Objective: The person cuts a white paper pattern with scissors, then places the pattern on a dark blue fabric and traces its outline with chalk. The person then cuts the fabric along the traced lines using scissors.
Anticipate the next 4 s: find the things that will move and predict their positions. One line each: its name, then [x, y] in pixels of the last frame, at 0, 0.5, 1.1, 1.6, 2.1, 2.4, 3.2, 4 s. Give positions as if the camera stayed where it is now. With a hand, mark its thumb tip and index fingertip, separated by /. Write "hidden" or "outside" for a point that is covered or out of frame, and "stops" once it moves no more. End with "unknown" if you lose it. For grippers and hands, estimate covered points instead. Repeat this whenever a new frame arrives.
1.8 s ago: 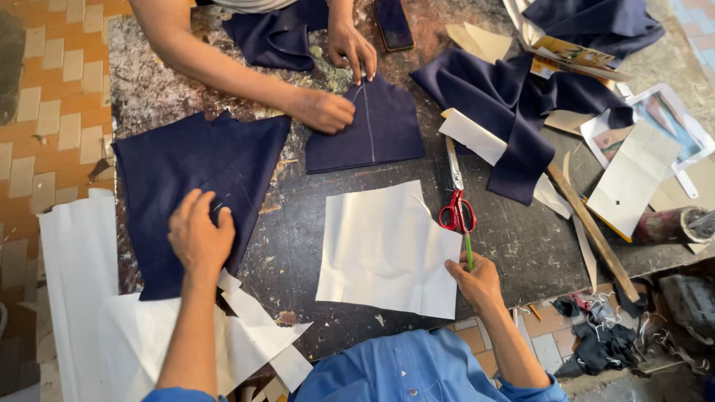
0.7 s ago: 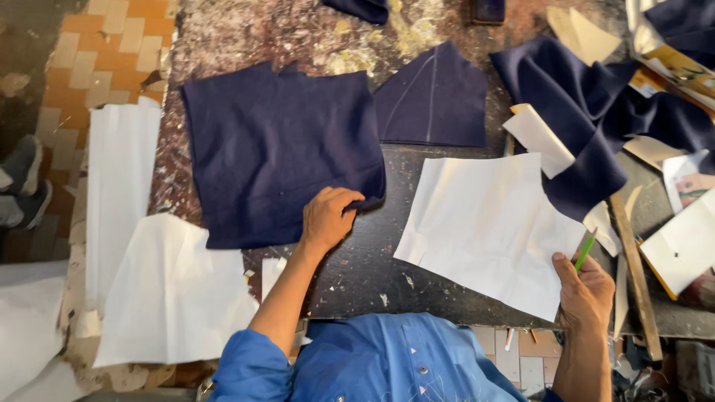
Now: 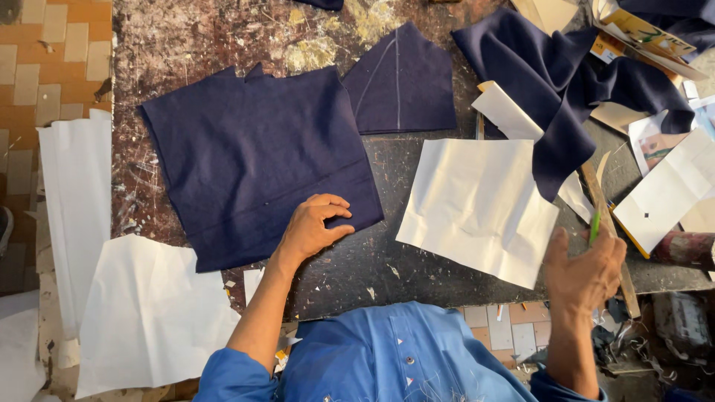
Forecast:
green pencil: [594, 227] [388, 198] [388, 194] [313, 155] [382, 122] [420, 105] [477, 94] [570, 247]
squarish navy fabric piece: [266, 170] [256, 172] [254, 164] [110, 130] [326, 207] [332, 205] [353, 170] [322, 218]
jagged navy fabric scrap: [235, 82] [235, 82] [235, 82] [263, 161] [262, 62] [261, 7] stops
left hand: [351, 228]/[348, 213] [369, 213]/[367, 204] [361, 208]/[357, 206] [19, 189]/[36, 174] [421, 239]/[425, 232] [374, 251]/[376, 235] [262, 135]/[241, 113] [256, 246]/[226, 238]
right hand: [558, 237]/[581, 230] [385, 212]/[386, 207] [379, 205]/[386, 217] [322, 170]/[331, 168] unknown

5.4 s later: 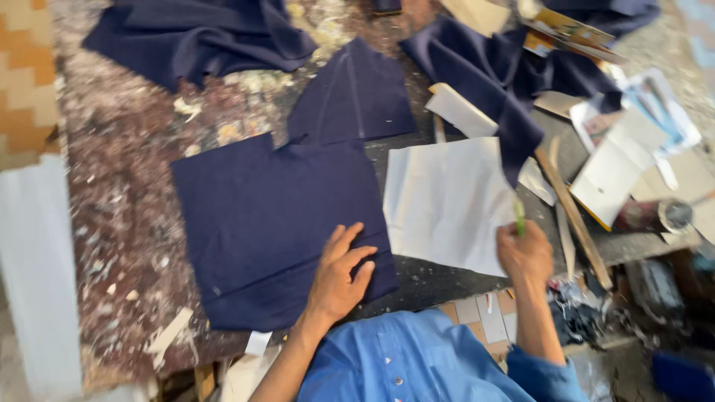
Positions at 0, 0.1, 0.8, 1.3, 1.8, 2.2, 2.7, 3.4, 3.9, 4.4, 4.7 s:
white paper pattern: [449, 207] [443, 200] [269, 231] [292, 252] [302, 267] [303, 240] [303, 240] [303, 240] [303, 239] [350, 234] [350, 234]
green pencil: [520, 219] [504, 211] [343, 190] [372, 182] [374, 116] [437, 65] [352, 148] [365, 173] [345, 119] [371, 287] [437, 243]
squarish navy fabric piece: [281, 232] [280, 227] [201, 227] [201, 227] [201, 227] [214, 209] [221, 210] [220, 203] [238, 184] stops
navy fabric piece with chalk lines: [353, 97] [353, 97] [353, 97] [353, 97] [334, 126] [380, 73] [369, 73] [369, 73] [335, 98] [261, 213] [197, 214]
left hand: [365, 261]/[368, 245] [357, 259]/[363, 240] [247, 269]/[237, 257] [250, 279]/[223, 279] [263, 292]/[200, 269] [235, 311]/[200, 324] [255, 305]/[221, 309] [230, 302]/[205, 299] [266, 245]/[311, 240] [261, 219]/[253, 201] [259, 231]/[230, 211]
right hand: [498, 225]/[505, 225] [483, 220]/[501, 213] [328, 214]/[337, 198] [365, 200]/[376, 185] [370, 138]/[391, 126] [405, 86]/[424, 88] [356, 159]/[368, 154] [373, 183]/[364, 163] [355, 135]/[344, 120] [361, 279]/[346, 257] [442, 242]/[444, 220]

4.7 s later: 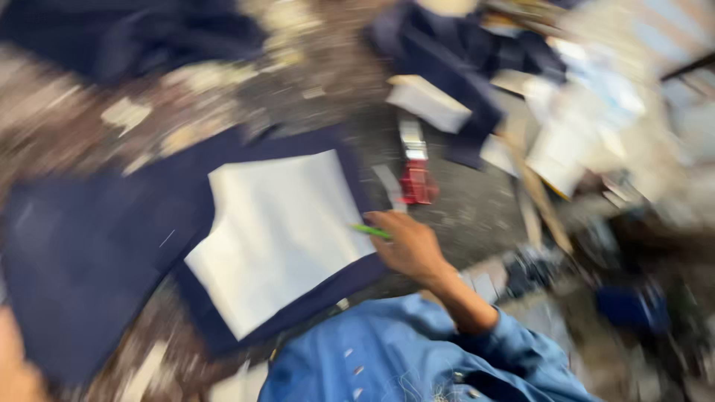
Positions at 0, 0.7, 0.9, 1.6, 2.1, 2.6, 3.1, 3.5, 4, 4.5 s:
white paper pattern: [279, 234] [256, 252] [242, 250] [241, 249] [241, 246] [242, 253] [245, 269] [234, 276] [233, 280] [155, 240]
green pencil: [372, 231] [465, 90] [452, 86] [455, 115] stops
squarish navy fabric piece: [207, 313] [207, 313] [207, 313] [207, 313] [207, 313] [207, 313] [207, 313] [230, 243] [228, 248] [256, 198]
navy fabric piece with chalk lines: [89, 268] [52, 314] stops
left hand: [172, 269]/[130, 255] [311, 254]/[285, 221] [255, 282]/[224, 259] [183, 322]/[146, 329] [202, 298]/[180, 287] [255, 283]/[219, 258] [260, 281]/[227, 257] [262, 277]/[229, 254] [259, 281]/[221, 259] [240, 302]/[238, 275]
right hand: [373, 234]/[370, 211] [468, 110]/[476, 96] [439, 116]/[442, 94] [283, 277]/[259, 246] [283, 282]/[259, 248] [281, 278]/[264, 241] [308, 330]/[292, 329] [344, 252]/[339, 248] [332, 229]/[333, 204] [346, 232]/[342, 196]

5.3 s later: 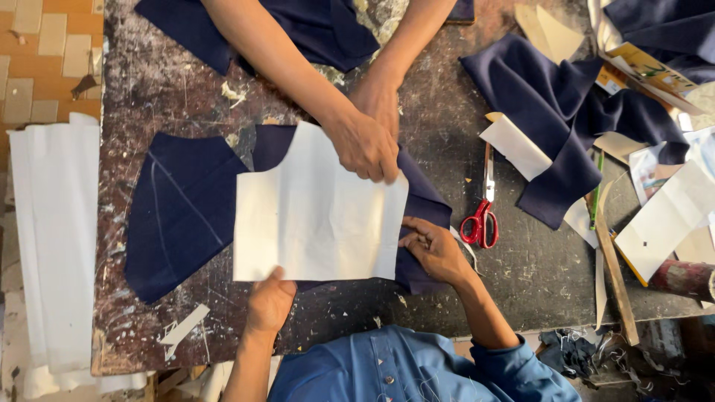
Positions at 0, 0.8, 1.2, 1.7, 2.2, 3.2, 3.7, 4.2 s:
white paper pattern: [321, 212] [352, 197] [368, 201] [367, 208] [361, 216] [358, 213] [420, 194] [422, 185]
squarish navy fabric piece: [419, 207] [425, 139] [407, 122] [397, 124] [385, 138] [386, 131] [387, 178] [388, 181]
left hand: [277, 264]/[285, 233] [298, 269]/[278, 237] [295, 272]/[277, 239] [282, 289]/[267, 254] [306, 253]/[288, 235] [299, 255]/[280, 249] [403, 235]/[404, 202] [416, 239]/[424, 210]
right hand: [408, 245]/[397, 228] [413, 221]/[439, 198] [426, 221]/[448, 196] [428, 225]/[448, 200] [421, 232]/[440, 209] [414, 235]/[445, 205] [419, 237]/[430, 223] [424, 236]/[430, 223]

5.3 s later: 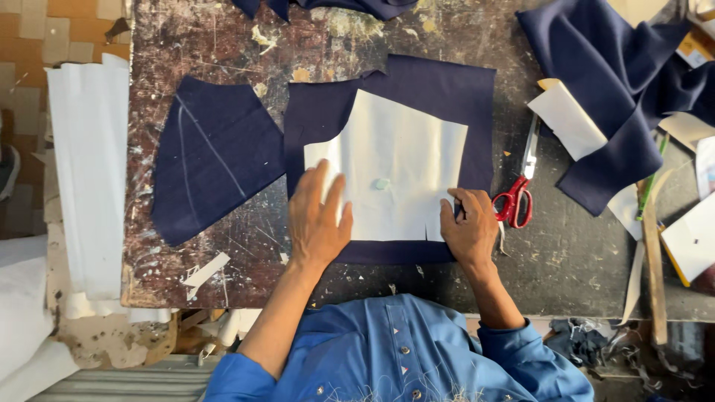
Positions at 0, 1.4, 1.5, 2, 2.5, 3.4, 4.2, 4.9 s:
small pale tailor's chalk: [380, 184] [380, 184] [364, 195] [326, 188] [265, 265] hidden [252, 163] [282, 147]
left hand: [340, 202]/[331, 174] [398, 215]/[371, 161] [400, 215]/[367, 160] [401, 214]/[373, 189] [401, 209]/[368, 164] [396, 203]/[367, 165] [406, 210]/[376, 171] [407, 210]/[378, 171]
right hand: [444, 200]/[454, 187] [385, 203]/[386, 185] [381, 201]/[384, 184] [365, 193]/[358, 180] [378, 189]/[343, 157] [331, 210]/[312, 213] [317, 161]/[311, 153] [338, 155]/[331, 147]

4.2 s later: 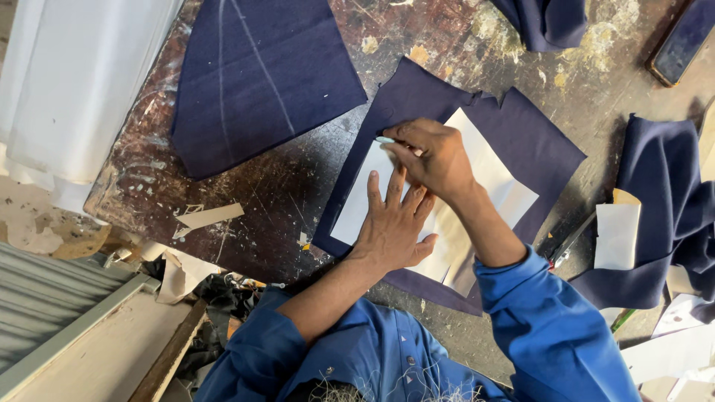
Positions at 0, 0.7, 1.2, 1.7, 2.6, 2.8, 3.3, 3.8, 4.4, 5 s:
small pale tailor's chalk: [385, 141] [405, 145] [418, 147] [399, 139] [443, 133] [429, 145] [450, 128] [479, 128] [493, 155] [507, 180]
left hand: [433, 238]/[429, 185] [433, 238]/[429, 186] [432, 239]/[434, 182] [432, 239]/[429, 194] [429, 242]/[433, 185] [430, 242]/[434, 184] [427, 243]/[439, 187] [427, 240]/[450, 182] [434, 240]/[485, 173] [433, 249]/[481, 178]
right hand: [390, 146]/[389, 134] [411, 152]/[409, 140] [426, 152]/[423, 140] [401, 146]/[402, 135] [453, 135]/[445, 127] [445, 146]/[439, 138] [465, 128]/[458, 118] [479, 132]/[484, 123] [493, 157]/[496, 148] [508, 183]/[511, 175]

